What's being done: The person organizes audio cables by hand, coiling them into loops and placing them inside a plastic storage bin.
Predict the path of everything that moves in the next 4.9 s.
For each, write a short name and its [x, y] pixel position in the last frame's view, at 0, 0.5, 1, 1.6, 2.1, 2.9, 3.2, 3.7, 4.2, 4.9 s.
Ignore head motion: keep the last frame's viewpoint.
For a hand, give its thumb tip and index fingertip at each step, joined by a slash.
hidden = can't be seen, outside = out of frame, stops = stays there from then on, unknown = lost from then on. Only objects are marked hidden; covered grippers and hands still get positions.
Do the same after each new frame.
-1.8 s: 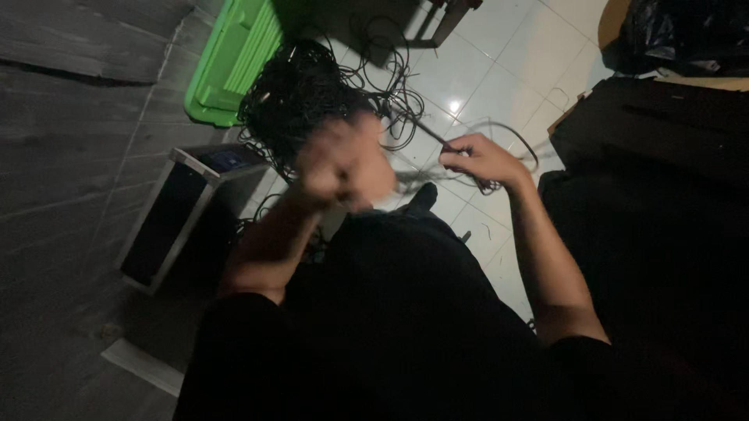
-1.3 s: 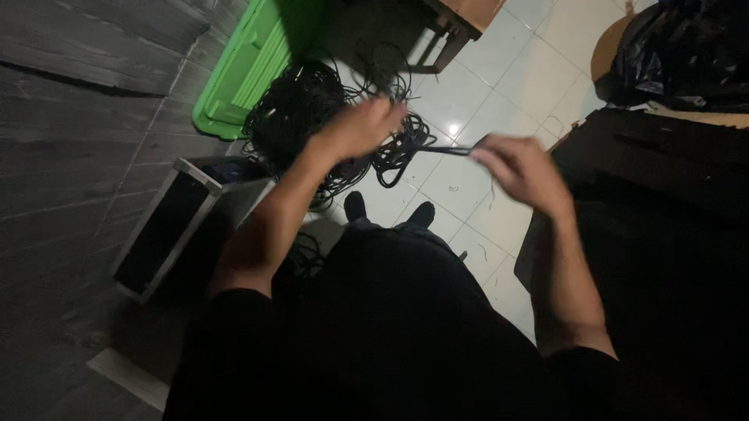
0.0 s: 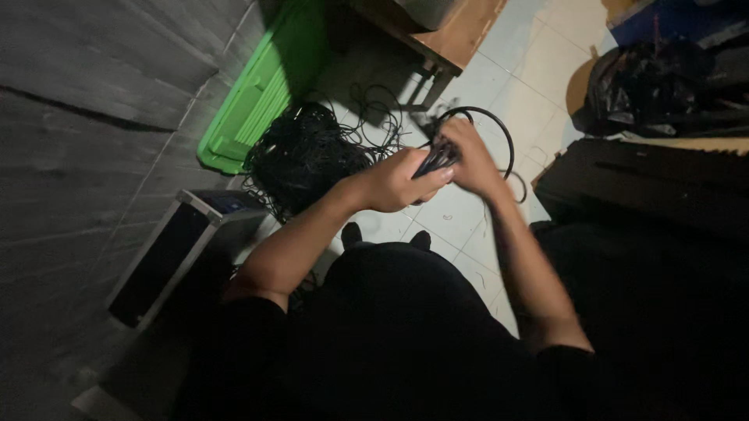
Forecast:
black cable coil with silver connector: [440, 152] [423, 164] [420, 114] [416, 87] [479, 112] [711, 17] outside outside outside outside
left hand: [450, 176]/[424, 192] [427, 160]/[410, 178] [402, 96]/[412, 100] [397, 98]/[404, 97] [434, 116]/[460, 107] [690, 15]/[704, 36] outside outside outside outside
right hand: [434, 158]/[442, 141] [412, 173]/[419, 158] [426, 140]/[447, 113] [453, 236]/[447, 234] [530, 102]/[526, 92] [733, 30]/[722, 11] outside outside outside outside

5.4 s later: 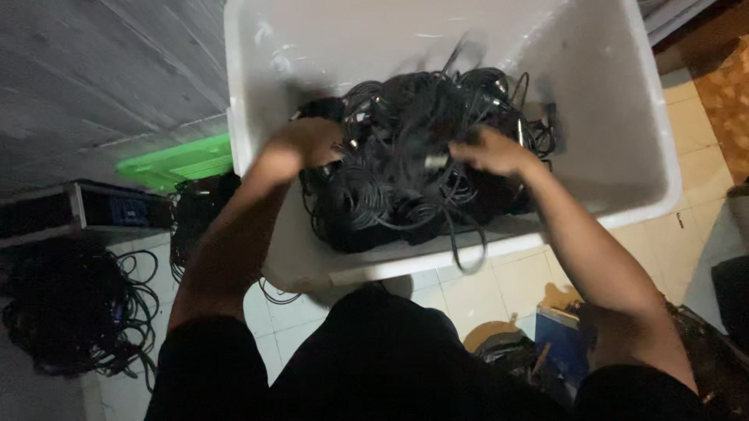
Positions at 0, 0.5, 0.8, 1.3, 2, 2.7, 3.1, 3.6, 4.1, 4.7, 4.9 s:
black cable coil with silver connector: [424, 134] [424, 190] stops
left hand: [343, 156]/[349, 141] [352, 237]/[357, 221] [356, 299]/[359, 280] [412, 402]/[406, 385] outside outside outside outside outside outside outside/[0, 398]
right hand: [446, 152]/[462, 122] [425, 222]/[417, 199] [467, 218]/[460, 211] [438, 339]/[430, 330] outside outside outside [64, 414]/[79, 400] [93, 396]/[100, 387] [95, 391]/[103, 384] [96, 397]/[107, 390]

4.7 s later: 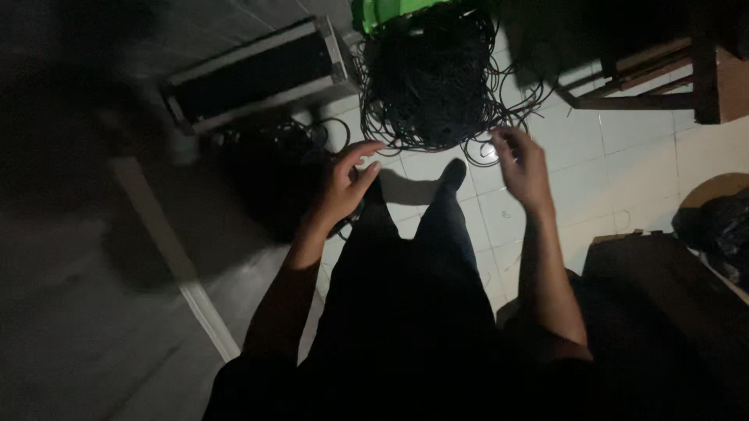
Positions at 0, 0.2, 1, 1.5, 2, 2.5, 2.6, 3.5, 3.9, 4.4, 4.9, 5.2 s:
thick black cable bundle: hidden hidden [391, 76] [394, 90] [399, 112] [461, 147] [491, 144] [720, 211] outside outside outside outside
left hand: [380, 163]/[384, 145] [379, 153]/[385, 137] [358, 110]/[360, 106] [331, 138]/[334, 136] [394, 150]/[391, 115] [448, 110]/[461, 102] [485, 123]/[494, 115] [728, 189]/[734, 153] outside outside outside outside
right hand: [494, 136]/[492, 132] [478, 150]/[478, 146] [376, 83]/[388, 66] unknown

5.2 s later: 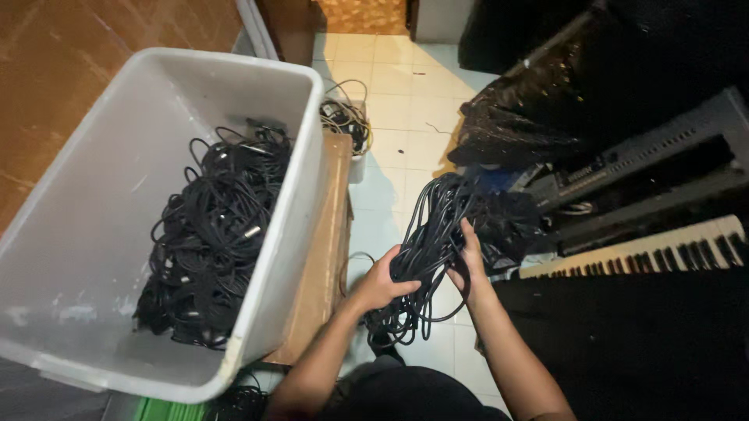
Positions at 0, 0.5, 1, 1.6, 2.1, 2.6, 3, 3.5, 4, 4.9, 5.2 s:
thick black cable bundle: [427, 251] [356, 169] [265, 80] [154, 56] [179, 131] [193, 180] [208, 179] [208, 179] hidden hidden hidden
left hand: [418, 284]/[412, 250] [352, 220]/[333, 185] [294, 159]/[253, 137] [167, 110]/[124, 88] [230, 167]/[217, 167] [233, 207]/[210, 207] [280, 206]/[252, 209] [371, 304]/[350, 310] outside outside outside
right hand: [464, 219]/[445, 218] [397, 144]/[385, 142] [289, 76]/[282, 55] [167, 35]/[159, 15] [271, 140]/[243, 137] [258, 173]/[245, 187] [237, 136]/[206, 123] [339, 245]/[325, 255] [427, 410]/outside outside outside

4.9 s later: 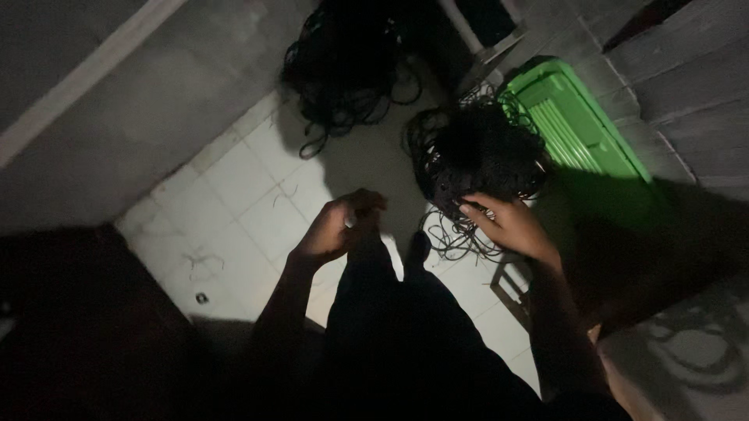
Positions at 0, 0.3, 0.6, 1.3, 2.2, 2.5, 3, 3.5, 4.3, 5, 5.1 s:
black cable coil with red plug: hidden hidden hidden hidden [485, 114] [478, 112] [490, 109] [518, 117] [511, 141] [509, 189] [514, 200]
left hand: [376, 220]/[385, 203] [402, 109]/[409, 104] [429, 63]/[441, 60] [460, 48]/[469, 55] [466, 90]/[475, 86] [464, 87]/[472, 83] [451, 83]/[458, 80] [459, 81]/[462, 82] [528, 142]/[530, 150] [519, 153]/[523, 184] [523, 165]/[525, 191]
right hand: [469, 213]/[467, 199] [488, 147]/[492, 140] [491, 126]/[497, 126] [514, 124]/[515, 127] [461, 104]/[479, 111] [450, 101]/[474, 103] [467, 100]/[476, 106] [494, 141]/[496, 143] [455, 111]/[474, 124] [483, 180]/[519, 216] [494, 196]/[508, 220]

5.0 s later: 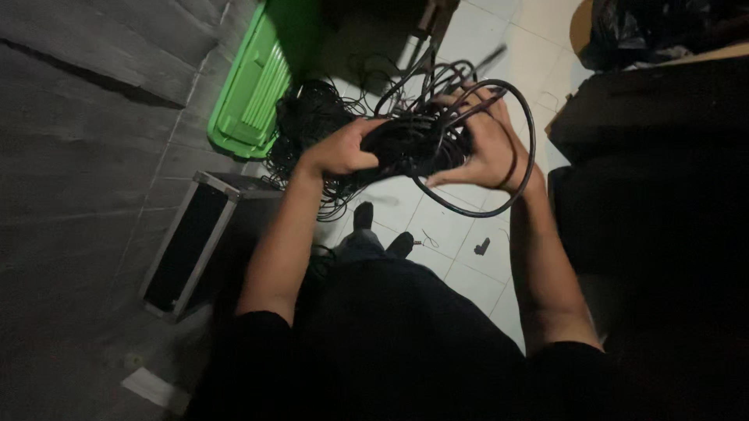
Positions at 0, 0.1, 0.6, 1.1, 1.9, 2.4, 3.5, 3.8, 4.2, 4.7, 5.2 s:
black cable coil with red plug: [421, 143] [428, 127] [475, 91] [492, 58] [414, 6] [430, 17] [488, 92] [480, 95] [493, 93] [570, 58] outside
left hand: [374, 161]/[401, 130] [383, 147]/[406, 121] [454, 123]/[456, 43] [466, 47]/[473, 1] outside outside [470, 89]/[470, 39] [450, 93]/[446, 39] [477, 73]/[485, 70] outside/[563, 17] outside
right hand: [436, 180]/[447, 110] [443, 154]/[457, 117] [476, 112]/[505, 70] [609, 59]/[608, 42] [455, 108]/[462, 107] [527, 155]/[525, 132] [512, 61]/[538, 6] [506, 117]/[564, 21] [522, 110]/[535, 61] [596, 67]/[621, 23] outside

